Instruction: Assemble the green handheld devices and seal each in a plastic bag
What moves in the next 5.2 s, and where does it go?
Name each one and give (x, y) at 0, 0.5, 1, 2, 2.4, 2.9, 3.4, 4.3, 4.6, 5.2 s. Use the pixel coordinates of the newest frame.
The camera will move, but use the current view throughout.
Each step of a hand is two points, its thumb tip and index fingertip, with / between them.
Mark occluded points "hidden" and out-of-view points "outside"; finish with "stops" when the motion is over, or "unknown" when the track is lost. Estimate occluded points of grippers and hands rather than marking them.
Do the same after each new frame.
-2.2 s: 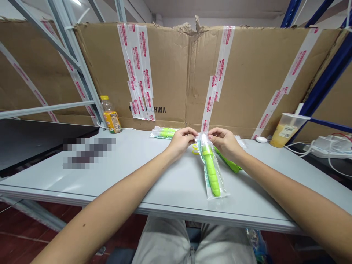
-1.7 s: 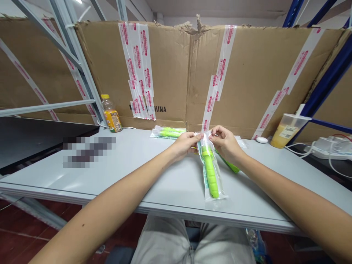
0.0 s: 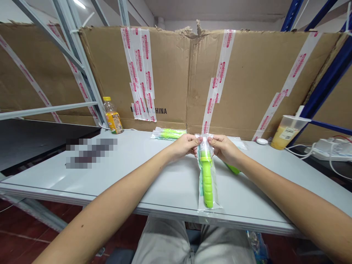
green device in a clear bag: (207, 176) (209, 180) (205, 176) (171, 129) stops
green ribbed device handle: hidden hidden hidden hidden hidden hidden (234, 157) (235, 158) (239, 138) (219, 154)
small yellow ring: (196, 147) (196, 147) (196, 147) (196, 147) (196, 147) (196, 147) (196, 147) (198, 147) (197, 137) (204, 144)
left hand: (205, 138)/(197, 150) (205, 138)/(196, 148) (204, 136)/(198, 148) (156, 124)/(153, 124) (159, 127)/(154, 128) (158, 130)/(153, 131) (192, 140)/(192, 141) (194, 150)/(192, 152) (198, 133)/(190, 138) (205, 140)/(199, 147)
right hand: (207, 139)/(205, 147) (207, 140)/(204, 147) (206, 140)/(205, 148) (205, 138)/(209, 145) (205, 139)/(210, 145) (204, 141)/(208, 146) (220, 132)/(227, 138) (227, 153)/(230, 149) (230, 134)/(232, 125) (212, 156)/(200, 146)

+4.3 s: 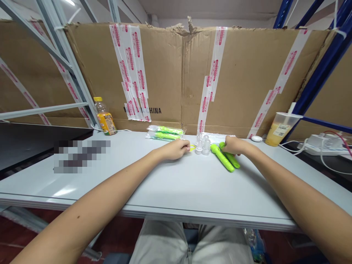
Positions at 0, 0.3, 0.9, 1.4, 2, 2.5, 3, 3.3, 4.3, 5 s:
green ribbed device handle: (230, 156) (233, 136) (213, 154) (212, 148) (212, 143) (213, 150) (212, 150) (213, 151) (215, 144) (214, 148)
small yellow ring: (193, 147) (190, 136) (196, 144) (196, 136) (198, 134) (200, 140) (198, 142) (201, 143) (204, 130) (200, 137)
left hand: (189, 150)/(187, 152) (191, 133)/(185, 138) (199, 140)/(193, 147) (197, 135)/(192, 140) (200, 135)/(197, 138) (203, 138)/(201, 142) (198, 139)/(193, 145) (201, 140)/(199, 145) (199, 136)/(196, 129) (206, 141)/(206, 135)
right hand: (223, 152)/(225, 148) (224, 133)/(226, 124) (206, 155)/(195, 145) (200, 142)/(199, 135) (206, 134)/(205, 127) (202, 145)/(201, 137) (202, 149)/(202, 142) (202, 151)/(203, 144) (210, 137)/(208, 135) (208, 139)/(204, 142)

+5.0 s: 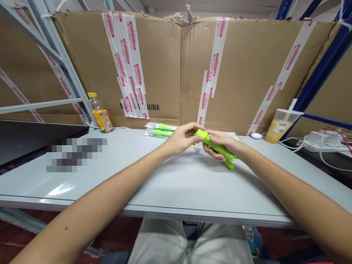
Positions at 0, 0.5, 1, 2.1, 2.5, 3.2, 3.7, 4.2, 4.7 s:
small yellow ring: (200, 133) (204, 127) (207, 125) (204, 129) (200, 135) hidden hidden hidden hidden
white blade insert: hidden hidden hidden (197, 143) (185, 127) (193, 130) (214, 114) (212, 118) (204, 126)
clear plastic cap: (205, 145) (205, 145) (205, 145) (205, 145) (205, 145) (205, 145) (205, 145) (205, 146) (183, 129)
left hand: (206, 139)/(205, 132) (203, 138)/(201, 128) (200, 141)/(206, 131) (200, 153)/(200, 143) (191, 129)/(179, 121) (196, 133)/(194, 118) (202, 147)/(209, 136) (207, 156)/(210, 144) (193, 132)/(180, 125)
right hand: (208, 136)/(204, 140) (209, 135)/(206, 138) (210, 132)/(209, 134) (208, 132)/(207, 137) (204, 135)/(204, 140) (202, 138)/(198, 140) (217, 124)/(215, 126) (216, 121)/(211, 129) (207, 129)/(205, 138)

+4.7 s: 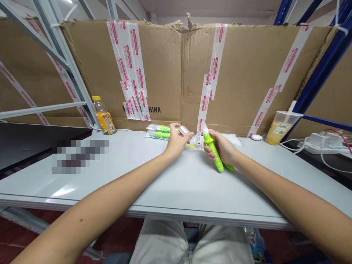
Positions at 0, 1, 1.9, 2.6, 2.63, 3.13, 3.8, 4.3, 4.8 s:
green ribbed device handle: (214, 153) (211, 159) (211, 158) (211, 158) (211, 158) (211, 158) (209, 156) (206, 154) (201, 152)
white blade insert: (204, 128) (199, 137) (198, 132) (199, 132) (199, 132) (198, 132) (197, 130) (194, 129) (195, 125)
clear plastic cap: (184, 131) (196, 133) (197, 132) (199, 132) (199, 132) (198, 132) (197, 130) (194, 129) (195, 126)
left hand: (193, 134)/(181, 127) (200, 136)/(195, 128) (206, 137)/(203, 137) (209, 142)/(205, 138) (208, 143)/(204, 137) (209, 142)/(204, 136) (205, 139)/(200, 133) (202, 136)/(200, 133) (200, 133)/(199, 129)
right hand: (207, 131)/(206, 139) (202, 135)/(201, 145) (203, 134)/(202, 146) (205, 131)/(204, 147) (205, 131)/(204, 147) (206, 130)/(203, 147) (200, 148)/(200, 141) (196, 143)/(197, 149) (190, 143)/(196, 147)

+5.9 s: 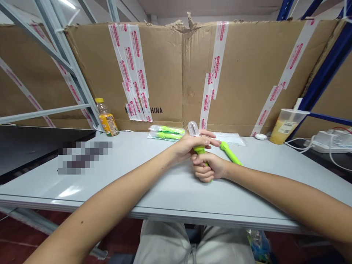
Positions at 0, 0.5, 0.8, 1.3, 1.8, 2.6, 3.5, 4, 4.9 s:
green ribbed device handle: (202, 158) (202, 150) (203, 162) (204, 150) (202, 153) (205, 164) (204, 158) (203, 154) (201, 126)
white blade insert: (193, 130) (192, 129) (194, 132) (193, 131) (195, 126) (195, 132) (193, 130) (186, 136) (179, 123)
clear plastic cap: (194, 131) (192, 129) (194, 132) (193, 132) (195, 127) (196, 133) (194, 131) (186, 136) (179, 123)
left hand: (212, 142)/(213, 138) (210, 140)/(210, 136) (212, 147)/(214, 143) (211, 141)/(213, 140) (210, 135)/(213, 142) (207, 155)/(221, 154) (208, 149)/(217, 146) (193, 126)/(196, 128) (181, 119)/(178, 124)
right hand: (193, 163)/(201, 161) (192, 154)/(199, 155) (193, 165)/(203, 161) (195, 153)/(199, 152) (191, 154)/(201, 156) (194, 167)/(210, 167) (188, 160)/(201, 157) (192, 154)/(197, 154) (228, 144)/(226, 137)

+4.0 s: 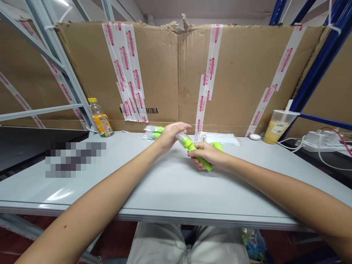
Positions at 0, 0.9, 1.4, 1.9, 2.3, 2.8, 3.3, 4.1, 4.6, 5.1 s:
green ribbed device handle: (198, 155) (196, 126) (192, 124) (186, 121) (189, 123) (195, 126) (199, 130) (205, 135) (206, 134) (208, 134)
white blade insert: (181, 137) (175, 124) (171, 122) (168, 120) (167, 121) (173, 123) (178, 126) (185, 132) (187, 132) (192, 132)
clear plastic cap: (181, 137) (174, 124) (171, 122) (168, 120) (167, 121) (173, 123) (178, 126) (185, 132) (187, 132) (192, 132)
clear plastic bag: (221, 139) (218, 138) (218, 133) (216, 127) (214, 127) (207, 130) (203, 132) (202, 135) stops
left hand: (188, 127)/(191, 129) (176, 120)/(174, 124) (173, 118)/(171, 123) (169, 118)/(167, 119) (173, 121)/(172, 119) (178, 127)/(178, 120) (183, 129)/(183, 125) (187, 135)/(188, 129) (187, 135)/(189, 130) (188, 135)/(191, 131)
right hand: (186, 155)/(192, 155) (223, 145)/(222, 137) (225, 139)/(224, 132) (224, 134)/(222, 123) (221, 134)/(219, 122) (215, 138)/(212, 123) (216, 139)/(211, 126) (211, 140)/(208, 129) stops

